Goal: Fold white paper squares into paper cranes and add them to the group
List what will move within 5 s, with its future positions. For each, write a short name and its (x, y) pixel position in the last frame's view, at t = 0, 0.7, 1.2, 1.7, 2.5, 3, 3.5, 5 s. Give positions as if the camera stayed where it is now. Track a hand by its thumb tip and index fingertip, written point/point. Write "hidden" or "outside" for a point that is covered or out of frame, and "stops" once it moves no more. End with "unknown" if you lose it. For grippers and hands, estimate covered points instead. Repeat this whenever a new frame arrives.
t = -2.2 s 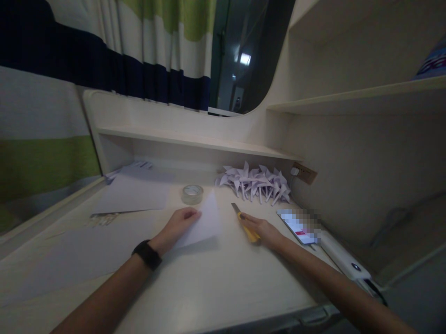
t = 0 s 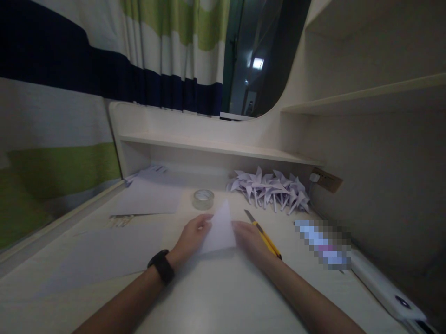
white paper square: (220, 231) (224, 230) (224, 226) (223, 223) (222, 219) (222, 214) (216, 217) (227, 242)
left hand: (212, 222)/(215, 219) (227, 248)/(220, 219) (224, 242)/(219, 218) (223, 240)/(219, 214) (224, 237)/(218, 212) (218, 229)/(216, 212) (200, 209)/(206, 207) (225, 234)/(223, 243)
right hand: (234, 224)/(227, 226) (233, 227)/(232, 235) (235, 224)/(231, 231) (234, 228)/(232, 230) (233, 228)/(230, 232) (235, 226)/(230, 230) (234, 227)/(234, 224) (251, 212)/(251, 219)

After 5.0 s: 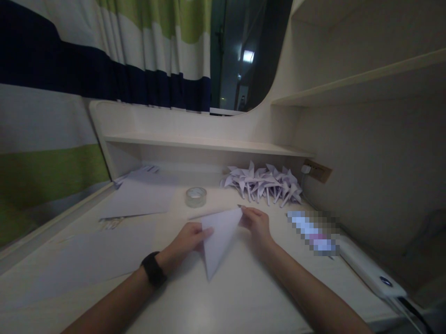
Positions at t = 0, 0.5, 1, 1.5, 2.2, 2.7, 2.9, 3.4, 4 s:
white paper square: (219, 237) (219, 240) (220, 265) (194, 236) (214, 250) (219, 284) (221, 283) (227, 218) (197, 222)
left hand: (216, 230)/(215, 239) (198, 213)/(211, 227) (208, 224)/(204, 234) (179, 204)/(179, 207) (199, 212)/(201, 214) (207, 263)/(207, 269) (204, 260)/(204, 266) (198, 218)/(201, 224) (195, 206)/(193, 217)
right hand: (242, 206)/(242, 213) (233, 214)/(232, 218) (218, 242)/(220, 247) (227, 239)/(227, 245) (223, 238)/(226, 241) (222, 261)/(223, 264) (226, 260)/(227, 262) (239, 212)/(239, 217) (224, 229)/(226, 234)

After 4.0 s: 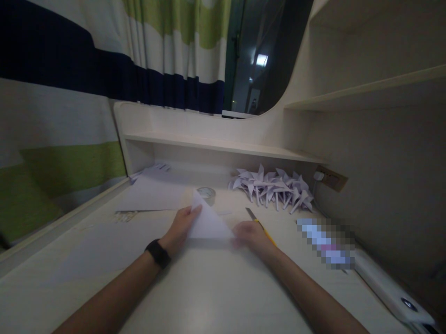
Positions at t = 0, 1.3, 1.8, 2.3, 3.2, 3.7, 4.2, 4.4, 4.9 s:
white paper square: (206, 222) (216, 216) (214, 218) (221, 229) (223, 228) (224, 215) (216, 217) (221, 225) (217, 219)
left hand: (205, 207)/(203, 217) (220, 225)/(223, 217) (220, 235)/(224, 223) (214, 225)/(218, 218) (206, 220)/(210, 216) (205, 207)/(209, 212) (212, 218)/(215, 219) (217, 226)/(216, 227) (213, 218)/(211, 220)
right hand: (232, 231)/(234, 237) (225, 237)/(226, 226) (224, 236)/(226, 223) (237, 223)/(235, 222) (243, 230)/(235, 220) (242, 223)/(238, 214) (230, 239)/(229, 217) (233, 231)/(229, 213) (229, 234)/(225, 236)

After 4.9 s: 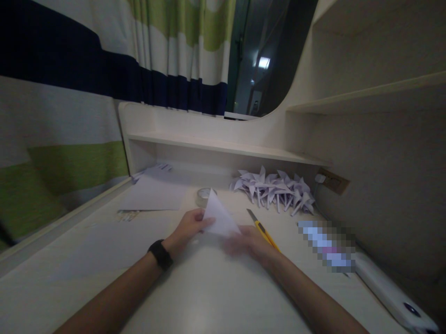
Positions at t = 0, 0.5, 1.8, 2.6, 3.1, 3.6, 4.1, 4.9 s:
white paper square: (219, 219) (225, 223) (237, 233) (238, 233) (240, 233) (239, 235) (237, 227) (228, 213)
left hand: (215, 219)/(213, 220) (219, 223)/(217, 214) (225, 226)/(224, 219) (225, 225)/(227, 220) (225, 226)/(227, 221) (224, 225)/(227, 220) (220, 220)/(222, 215) (211, 211)/(211, 207)
right hand: (231, 234)/(227, 236) (232, 234)/(229, 234) (235, 228)/(239, 216) (235, 229)/(241, 216) (235, 230)/(241, 217) (240, 224)/(243, 215) (242, 199)/(243, 201) (236, 186)/(240, 189)

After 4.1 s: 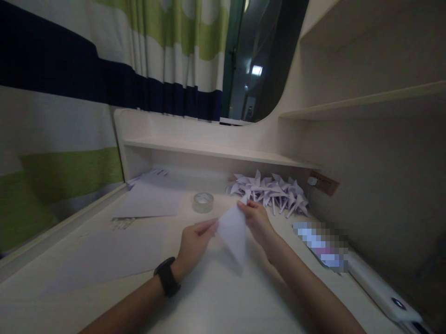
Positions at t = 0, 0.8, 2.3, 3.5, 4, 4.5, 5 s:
white paper square: (233, 231) (224, 218) (223, 215) (224, 216) (224, 216) (229, 218) (216, 220)
left hand: (217, 225)/(219, 220) (208, 216)/(208, 211) (207, 216)/(205, 211) (207, 215)/(206, 211) (208, 216)/(205, 212) (214, 220)/(210, 215) (201, 222)/(197, 218)
right hand: (238, 203)/(239, 205) (232, 191)/(236, 193) (238, 186)/(237, 189) (237, 187)/(237, 189) (235, 188)/(236, 192) (236, 187)/(237, 192) (222, 197)/(223, 205)

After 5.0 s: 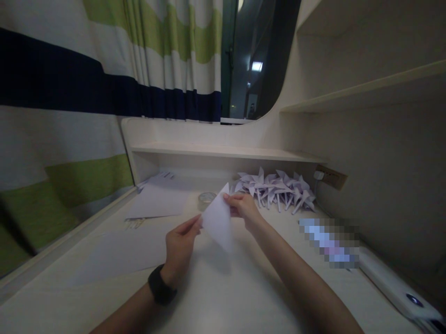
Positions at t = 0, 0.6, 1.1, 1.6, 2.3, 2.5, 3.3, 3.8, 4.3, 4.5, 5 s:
white paper square: (218, 217) (222, 235) (217, 256) (206, 255) (203, 246) (202, 245) (196, 241) (194, 238) (187, 234) (189, 234) (194, 228)
left hand: (203, 220)/(200, 216) (197, 219)/(205, 225) (220, 207)/(218, 217) (210, 212)/(210, 223) (207, 211)/(204, 222) (209, 215)/(200, 226) (204, 209)/(192, 221) (200, 208)/(190, 219) unknown
right hand: (222, 195)/(224, 203) (226, 206)/(228, 211) (214, 221)/(217, 226) (208, 231)/(212, 237) (207, 234)/(211, 239) (207, 232)/(211, 239) (206, 239)/(213, 245) (205, 244)/(216, 250) (209, 253)/(213, 256) (212, 257)/(214, 258) (222, 223)/(220, 225)

